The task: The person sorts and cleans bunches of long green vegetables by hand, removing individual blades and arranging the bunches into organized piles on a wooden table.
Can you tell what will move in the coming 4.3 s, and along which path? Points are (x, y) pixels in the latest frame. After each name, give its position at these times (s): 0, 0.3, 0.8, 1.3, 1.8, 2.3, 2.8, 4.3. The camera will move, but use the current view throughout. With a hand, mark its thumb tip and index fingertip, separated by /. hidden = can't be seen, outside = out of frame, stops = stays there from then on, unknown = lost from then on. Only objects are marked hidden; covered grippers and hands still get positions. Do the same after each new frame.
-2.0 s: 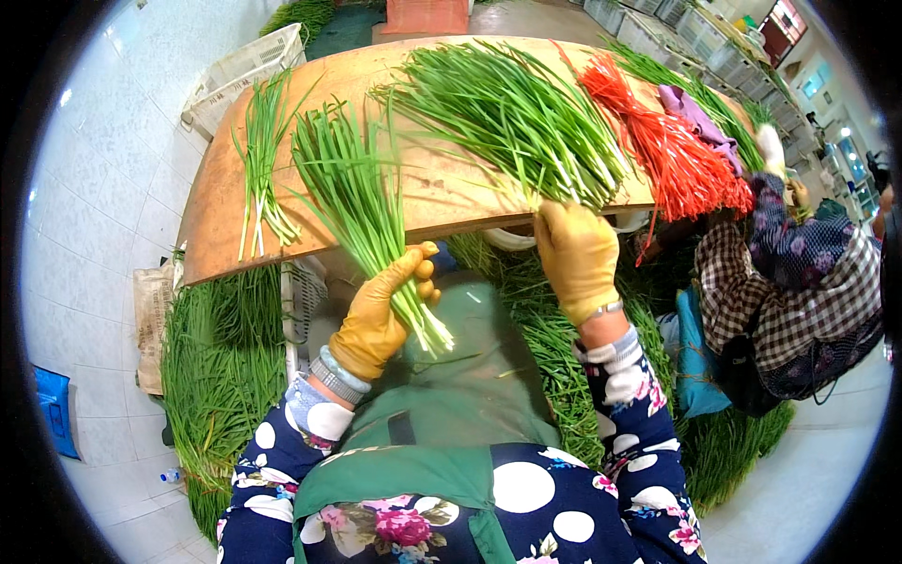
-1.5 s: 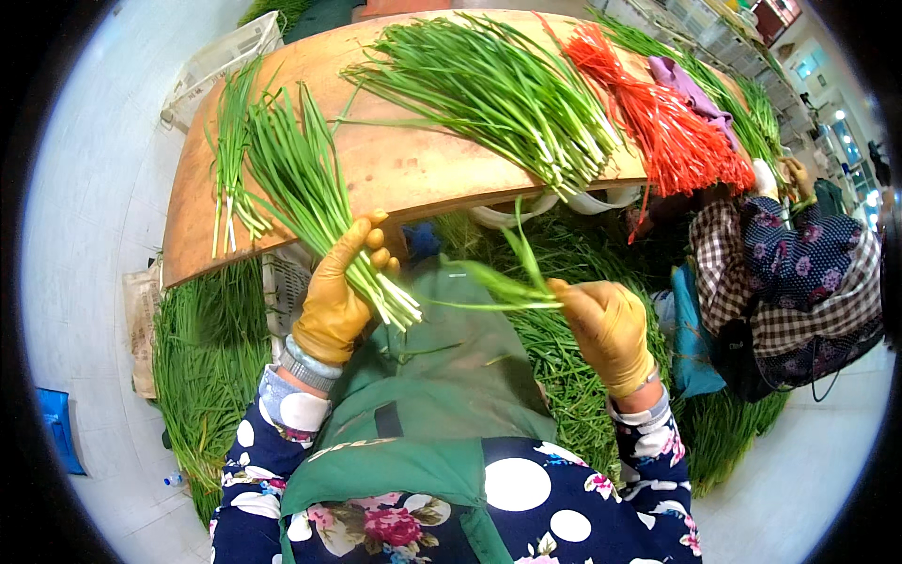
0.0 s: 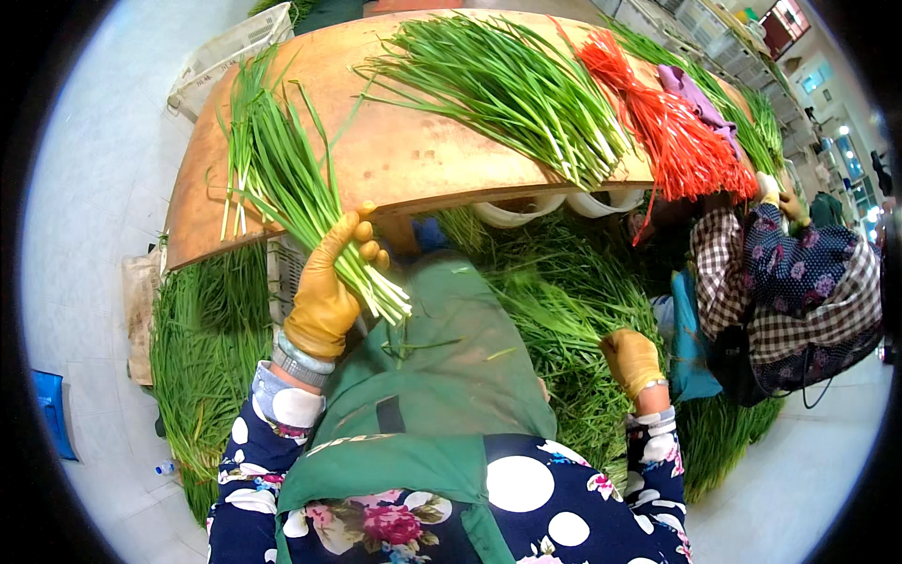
bunch of green chives: (310, 200) (299, 198) (306, 187) (317, 185) (314, 194) (314, 220) (314, 221) (173, 54)
small sprig of chives: (557, 321) (525, 268) hidden hidden hidden hidden hidden hidden
leafy chive stalk: hidden hidden hidden hidden hidden (457, 208) (502, 267) hidden
left hand: (344, 219)/(368, 209) (330, 206)/(354, 198) (322, 197)/(347, 190) (322, 196)/(351, 188) (328, 205)/(356, 199) (352, 244)/(375, 238) (354, 251)/(376, 247) (181, 16)/outside
right hand: (605, 345)/(607, 345) (572, 279)/(564, 293) (467, 202)/(465, 206) (468, 235)/(476, 228) (573, 194)/(578, 178) (470, 289)/(472, 283) (520, 325)/(500, 307) (576, 281)/(584, 278)

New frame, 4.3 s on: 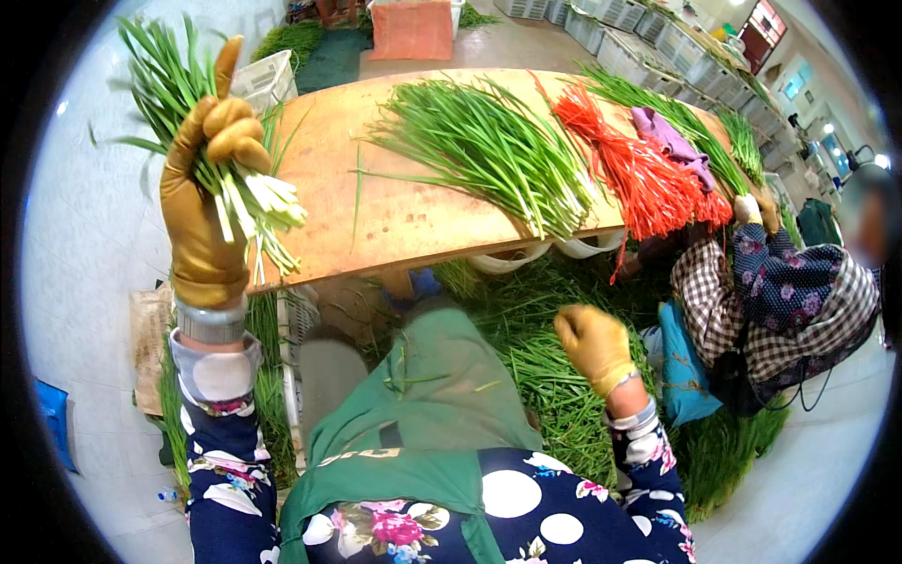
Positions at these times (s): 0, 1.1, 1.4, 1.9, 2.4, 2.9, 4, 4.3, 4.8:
bunch of green chives: (200, 134) (369, 240) (377, 249) (390, 255) (386, 252) (382, 251) (363, 239) (339, 249) (377, 261)
leafy chive stalk: hidden hidden hidden hidden hidden hidden hidden (486, 209) (458, 271)
left hand: (205, 104)/(255, 45) (413, 284)/(424, 278) (419, 291)/(428, 284) (428, 297)/(437, 284) (426, 293)/(436, 281) (428, 295)/(436, 280) (385, 270)/(422, 257) (376, 271)/(403, 268) (420, 304)/(436, 293)
right hand: (557, 320)/(566, 317) (513, 345)/(522, 347) (455, 320)/(459, 318) (456, 318)/(459, 323) (451, 320)/(452, 322) (452, 315)/(458, 318) (552, 213)/(564, 207) (522, 256)/(525, 261) (461, 350)/(470, 346)

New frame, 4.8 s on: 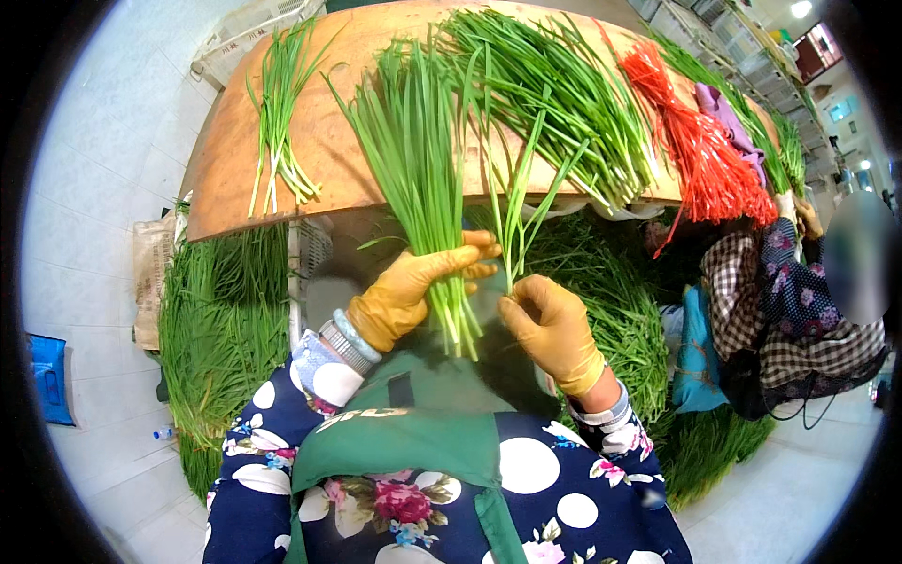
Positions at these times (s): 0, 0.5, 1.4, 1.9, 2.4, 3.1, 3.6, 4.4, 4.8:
bunch of green chives: (423, 195) (457, 194) (477, 166) (364, 142) (449, 188) (394, 167) (407, 184) (429, 186) (415, 181)
leafy chive stalk: hidden hidden hidden (549, 160) (496, 231) hidden hidden hidden hidden
leafy chive stalk: hidden hidden hidden hidden hidden (543, 152) (528, 199) hidden hidden
left hand: (468, 250)/(483, 239) (495, 241)/(512, 230) (522, 228)/(530, 213) (393, 179)/(420, 153) (495, 253)/(496, 244) (440, 208)/(465, 188) (453, 237)/(458, 227) (468, 243)/(480, 224) (441, 220)/(471, 205)
right hand: (505, 306)/(514, 302) (522, 297)/(519, 303) (611, 253)/(621, 231) (580, 223)/(593, 228) (506, 303)/(512, 302) (589, 220)/(596, 207) (538, 251)/(552, 250) (590, 344)/(602, 346) (620, 189)/(619, 201)

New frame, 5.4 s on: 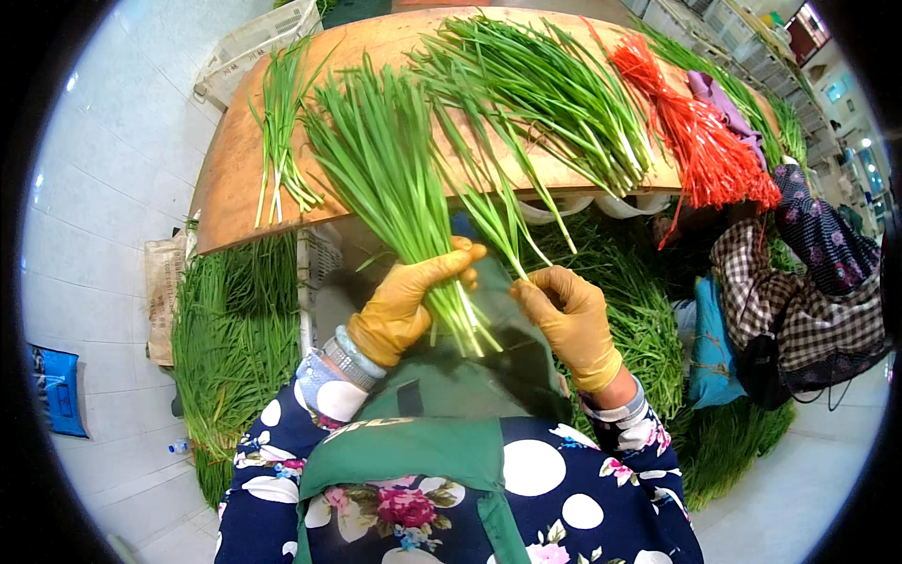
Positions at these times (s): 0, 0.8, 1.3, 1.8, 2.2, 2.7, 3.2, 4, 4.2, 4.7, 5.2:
bunch of green chives: (402, 204) (403, 198) (398, 189) (413, 172) (364, 185) (385, 188) (380, 177) (394, 170) (374, 155) (388, 183) (356, 186)
leafy chive stalk: (536, 183) (536, 183) (530, 163) (471, 203) hidden hidden hidden hidden hidden hidden hidden
leafy chive stalk: hidden hidden hidden hidden hidden hidden hidden hidden hidden (470, 203) (432, 174)
single chive blade: hidden hidden hidden hidden hidden hidden hidden hidden hidden (518, 229) (556, 262)
left hand: (458, 258)/(464, 244) (457, 234)/(470, 231) (443, 230)/(457, 217) (476, 236)/(486, 229) (431, 220)/(445, 215) (425, 238)/(439, 216) (403, 225)/(432, 217) (421, 215)/(440, 212) (411, 205)/(439, 199) (448, 240)/(461, 235) (430, 240)/(433, 227)
right hand: (523, 290)/(520, 291) (569, 341)/(575, 339) (567, 210)/(547, 221) (507, 268)/(501, 273) (618, 333)/(614, 357) (513, 253)/(497, 266) (518, 238)/(518, 237) (621, 199)/(628, 179) (591, 176)/(607, 183) (485, 287)/(475, 284) (540, 334)/(541, 331)

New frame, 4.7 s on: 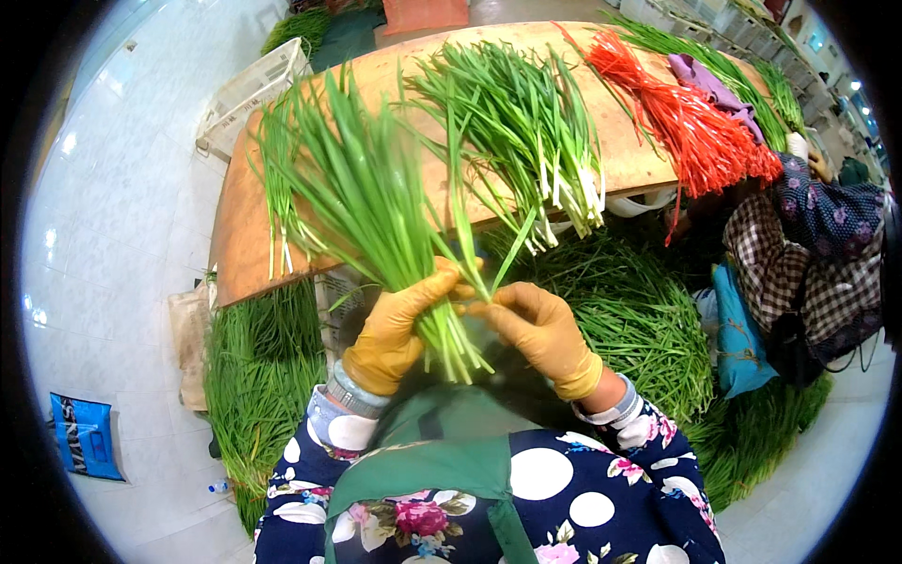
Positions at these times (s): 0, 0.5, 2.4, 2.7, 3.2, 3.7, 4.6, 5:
bunch of green chives: (383, 226) (355, 232) (384, 242) (368, 243) (368, 222) (357, 224) (409, 237) (389, 239)
leafy chive stalk: (465, 233) (424, 211) hidden hidden hidden hidden hidden hidden
single chive blade: (514, 251) (562, 275) hidden hidden hidden hidden hidden hidden
left hand: (447, 272)/(459, 265) (431, 273)/(434, 260) (415, 276)/(425, 260) (407, 280)/(413, 265) (402, 284)/(408, 266) (388, 262)/(415, 230) (466, 290)/(472, 280) (432, 281)/(443, 262)
right hand: (489, 312)/(481, 309) (554, 348)/(556, 345) (619, 339)/(618, 361) (563, 229)/(545, 238) (485, 237)/(488, 220) (581, 262)/(579, 254) (494, 306)/(493, 310) (593, 327)/(600, 320)

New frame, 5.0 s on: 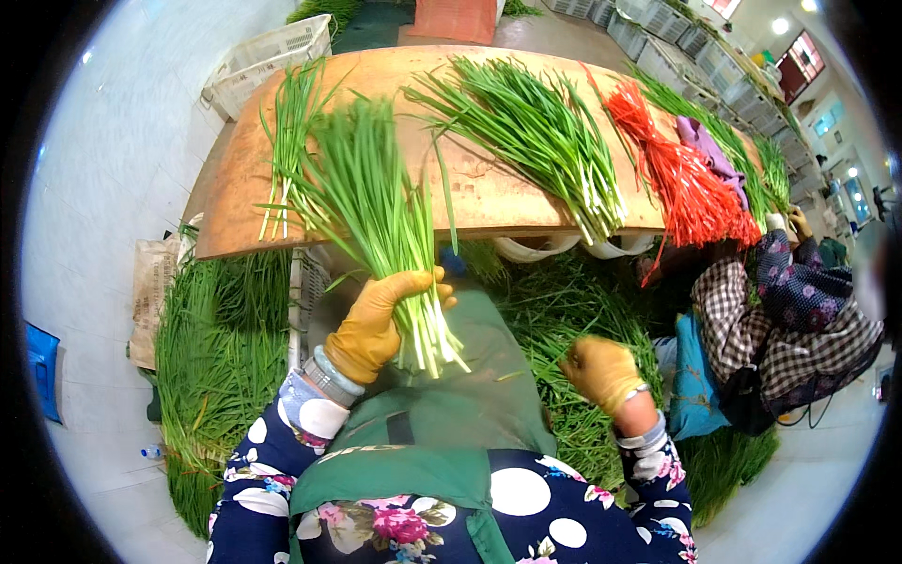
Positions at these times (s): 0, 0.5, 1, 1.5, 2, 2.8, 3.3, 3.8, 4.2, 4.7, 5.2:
bunch of green chives: (388, 228) (370, 233) (374, 220) (350, 216) (330, 213) (370, 227) (412, 234) stops
leafy chive stalk: hidden hidden hidden hidden hidden (516, 192) (461, 264) (467, 262) (464, 270) (470, 280) hidden
left hand: (422, 278)/(434, 262) (409, 283)/(433, 258) (397, 268)/(431, 259) (376, 250)/(414, 234) (359, 259)/(386, 242) (405, 273)/(419, 256) (451, 271)/(463, 269) (462, 274)/(471, 272) (449, 273)/(456, 268) (453, 275)/(460, 273) (436, 261)/(458, 244)
right hand: (563, 350)/(570, 345) (498, 152)/(491, 146) (736, 114)/(714, 86) (577, 316)/(581, 302) (548, 340)/(558, 337) (542, 246)/(547, 248) (490, 331)/(492, 324) (476, 310)/(482, 287) (480, 295)/(486, 285) (518, 331)/(523, 335) (457, 329)/(463, 335)

